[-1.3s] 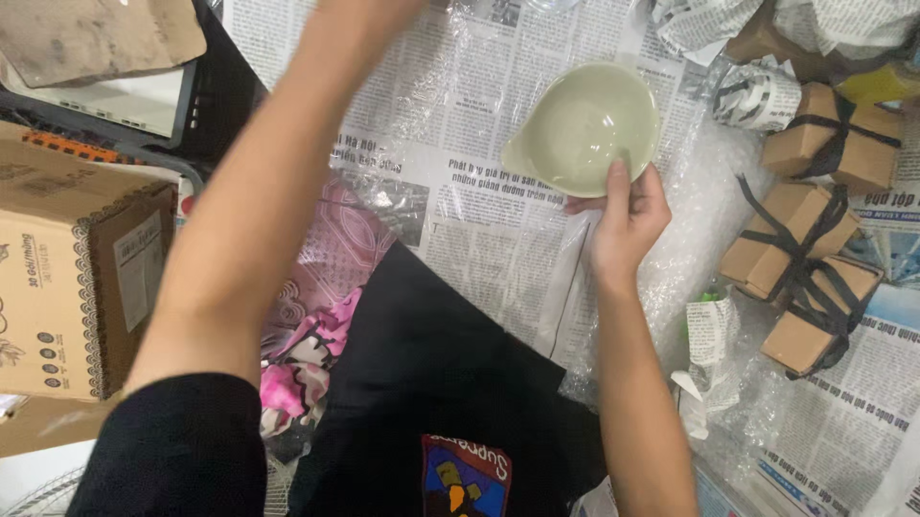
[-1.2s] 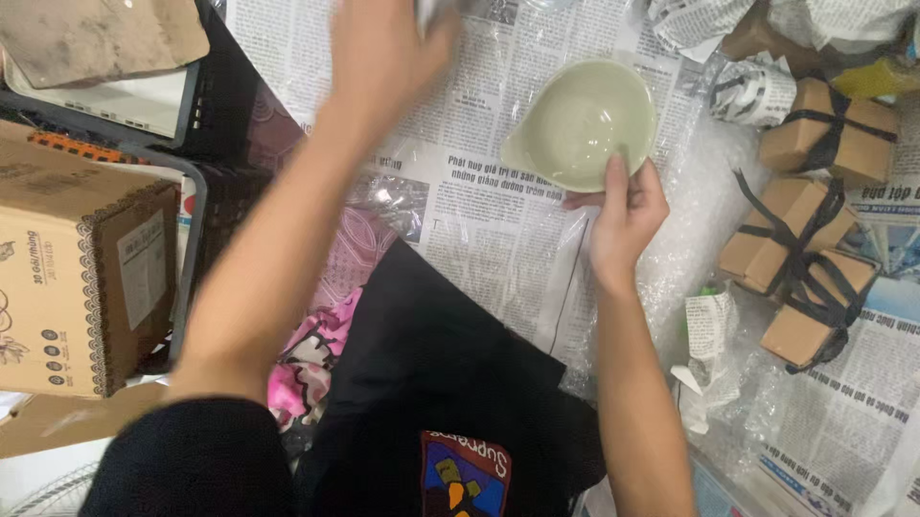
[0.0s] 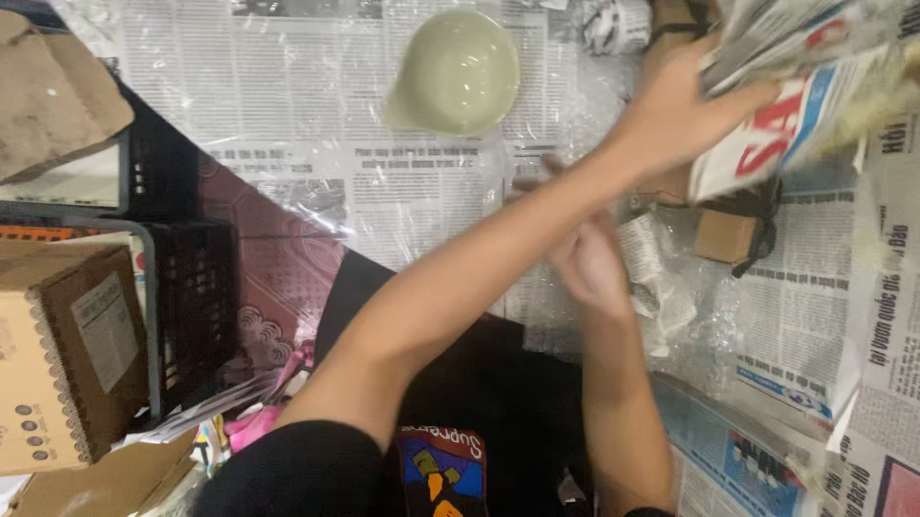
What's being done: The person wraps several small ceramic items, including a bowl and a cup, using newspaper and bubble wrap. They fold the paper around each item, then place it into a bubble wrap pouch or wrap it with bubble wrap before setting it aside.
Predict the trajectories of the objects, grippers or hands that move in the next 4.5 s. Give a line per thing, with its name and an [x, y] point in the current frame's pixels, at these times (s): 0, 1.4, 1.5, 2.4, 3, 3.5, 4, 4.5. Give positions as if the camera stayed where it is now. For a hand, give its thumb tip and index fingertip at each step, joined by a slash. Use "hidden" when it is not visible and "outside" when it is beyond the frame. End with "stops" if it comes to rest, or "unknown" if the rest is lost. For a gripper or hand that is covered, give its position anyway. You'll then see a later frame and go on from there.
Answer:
pale green ceramic bowl with spout: [457, 73] [457, 73] [457, 73] [457, 73] [457, 73] [457, 73] [457, 73] [480, 129]
stack of newspaper pieces: [791, 93] [847, 60] [833, 60] [774, 73] stops
newspaper sheet with blue lettering and gray photo: hidden [764, 30] [724, 34] [474, 244] [438, 246] [421, 256] [392, 243] [402, 247]
left hand: [769, 92]/[761, 56] [737, 33]/[712, 24] [684, 53]/[667, 59] [411, 287]/[400, 280] [321, 285]/[316, 261] [327, 258]/[331, 245] [351, 265]/[343, 246] [355, 264]/[344, 249]
right hand: [568, 195]/[544, 169] [782, 103]/[909, 42] [787, 106]/[868, 50] [547, 248]/[542, 211] [566, 238]/[557, 216] [515, 239]/[553, 176] [457, 165]/[468, 116] [482, 222]/[488, 209]

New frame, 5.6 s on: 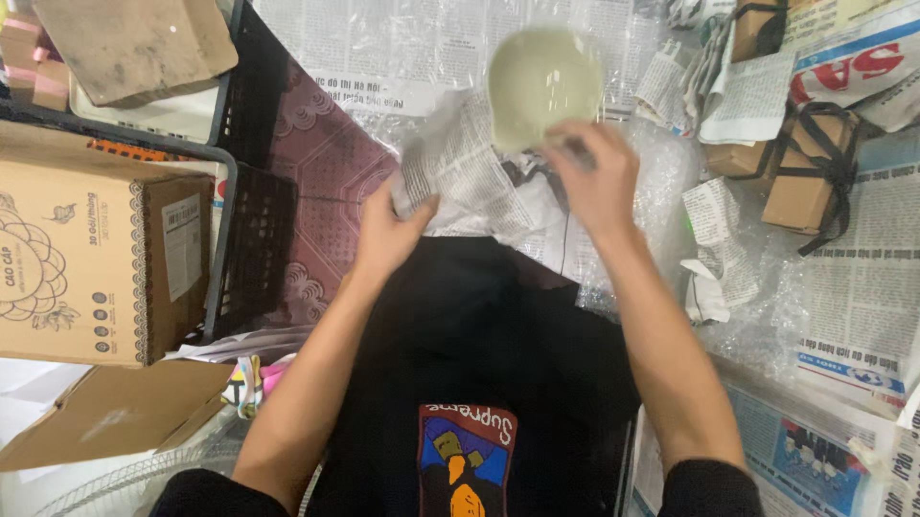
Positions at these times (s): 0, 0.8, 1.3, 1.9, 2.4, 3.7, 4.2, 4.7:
pale green ceramic bowl with spout: [545, 86] outside stops
small clear glass cup: hidden hidden hidden [556, 201] [531, 223] [527, 231] [527, 241] [487, 224]
newspaper sheet with blue lettering and gray photo: [471, 172] [496, 189] [500, 174] [497, 186] [506, 185] [509, 210] [518, 213] [491, 180]
left hand: [434, 198]/[426, 172] [452, 213]/[448, 197] [451, 178]/[426, 144] [454, 200]/[423, 151] [427, 231]/[452, 209] [461, 253]/[444, 199] [489, 285]/[491, 253] [480, 263]/[476, 238]
right hand: [543, 147]/[553, 132] outside unknown

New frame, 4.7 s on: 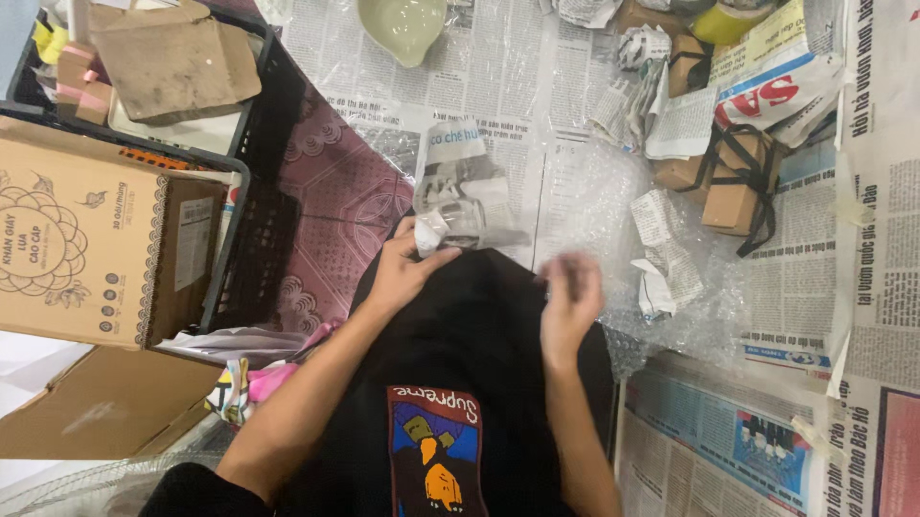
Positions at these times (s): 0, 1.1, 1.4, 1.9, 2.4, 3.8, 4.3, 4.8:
small clear glass cup: [463, 221] [497, 253] [510, 253] [505, 256] [505, 256] [510, 230] [493, 216] [487, 222]
newspaper sheet with blue lettering and gray photo: [467, 184] [506, 246] [519, 247] [510, 252] [509, 254] [510, 230] [493, 216] [487, 222]
left hand: [456, 255]/[454, 234] [500, 259]/[492, 218] [501, 258]/[490, 214] [501, 243]/[505, 230] [498, 237]/[511, 226] [527, 257]/[510, 208] [503, 213]/[496, 193] [498, 223]/[494, 203]
right hand: [546, 261]/[550, 251] [522, 249]/[526, 221] [535, 244]/[542, 225] [523, 246]/[527, 221] [514, 247]/[522, 230] [558, 222]/[542, 217] [557, 194]/[549, 181] [664, 153]/[664, 131]

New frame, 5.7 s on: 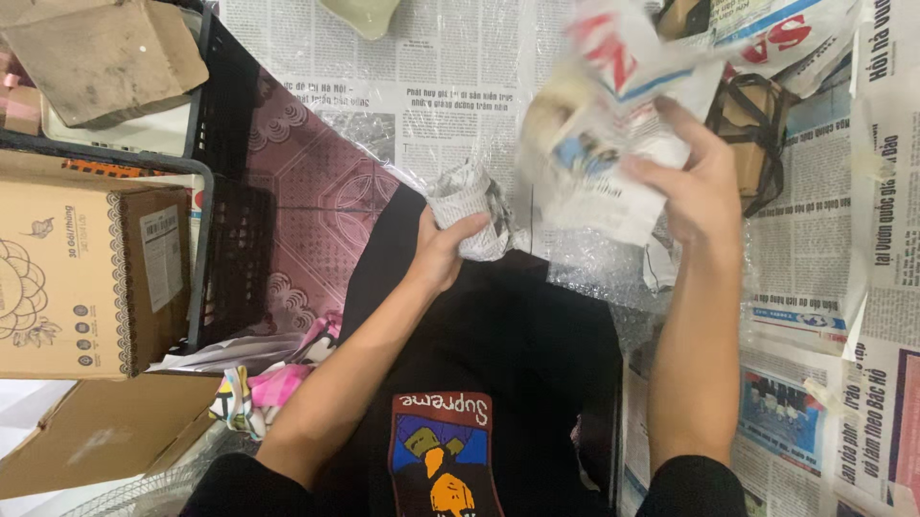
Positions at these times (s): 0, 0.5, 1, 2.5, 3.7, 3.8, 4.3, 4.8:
small clear glass cup: [470, 211] [406, 171] [512, 186] hidden hidden hidden hidden hidden
newspaper sheet with blue lettering and gray photo: [470, 211] [406, 171] [512, 186] hidden [493, 184] [496, 183] [497, 171] [499, 167]
newspaper sheet with red GÒN masthead: [618, 122] [574, 166] [524, 132] [500, 130] [497, 137] [502, 141] [496, 145] [514, 146]
left hand: [481, 219]/[480, 189] [440, 215]/[418, 129] [514, 222]/[517, 137] [527, 251]/[538, 168] [489, 240]/[470, 209] [491, 238]/[473, 210] [462, 223]/[461, 210] [466, 202]/[449, 175]
right hand: [625, 162]/[658, 100] [574, 205]/[608, 114] [552, 181]/[571, 105] [530, 257]/[519, 228] [525, 230]/[513, 225] [528, 228]/[515, 224] [532, 212]/[518, 220] [537, 208]/[522, 218]

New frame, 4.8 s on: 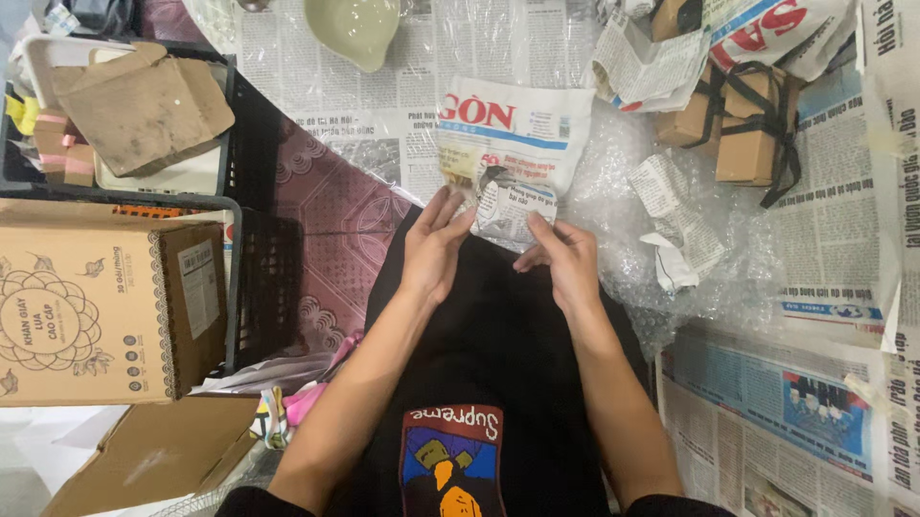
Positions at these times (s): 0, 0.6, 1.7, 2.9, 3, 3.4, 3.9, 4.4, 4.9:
newspaper sheet with red GÒN masthead: [509, 158] [520, 176] [538, 170] [516, 179] [518, 180] [514, 195] [522, 186] [516, 179] [515, 180]
left hand: [466, 216]/[451, 191] [473, 214]/[471, 208] [483, 185]/[496, 176] [481, 166]/[500, 153] [483, 163]/[507, 160] [487, 181]/[493, 185] [521, 189]/[512, 177] [484, 139]/[505, 148] [519, 161]/[521, 145]
right hand: [534, 217]/[523, 228] [528, 211]/[521, 225] [528, 208]/[575, 185] [513, 216]/[533, 169] [511, 216]/[537, 164] [523, 200]/[515, 188] [532, 186]/[524, 178] [508, 190]/[515, 160] [528, 157]/[528, 158]

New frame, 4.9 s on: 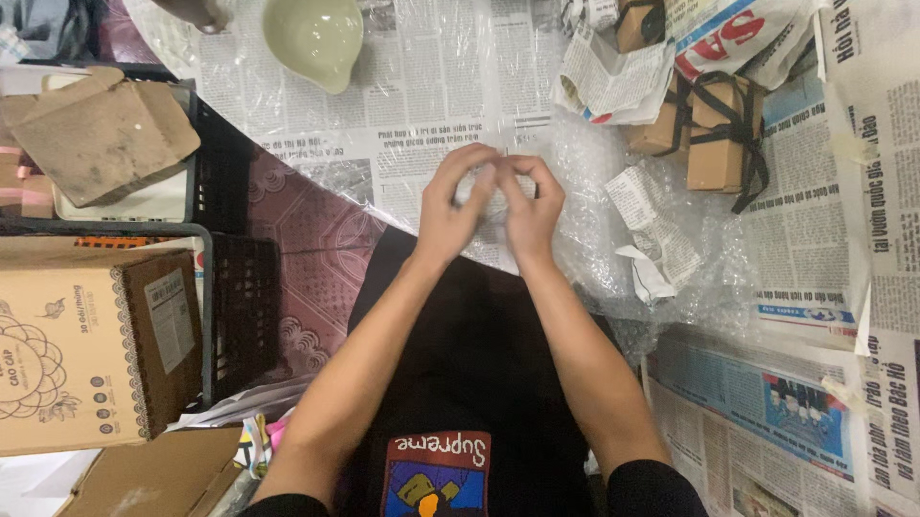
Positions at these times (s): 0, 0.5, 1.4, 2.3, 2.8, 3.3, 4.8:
newspaper sheet with red GÒN masthead: [489, 194] [481, 190] [460, 193] [464, 178] [457, 183] [363, 219] [512, 152]
newspaper sheet with red SÀI masthead and green patch: [614, 79] [614, 79] [614, 79] [614, 79] [571, 106] [526, 89] [505, 119]
left hand: [491, 177]/[492, 160] [467, 157]/[477, 159] [442, 155]/[461, 157] [436, 140]/[455, 148] [426, 149]/[447, 154] [327, 156]/[364, 167] [484, 122]/[430, 66]
right hand: [500, 170]/[501, 171] [504, 170]/[496, 150] [455, 181]/[459, 175] [590, 100]/[581, 49] [586, 69]/[587, 61] [577, 68]/[600, 46] [552, 131]/[543, 130]

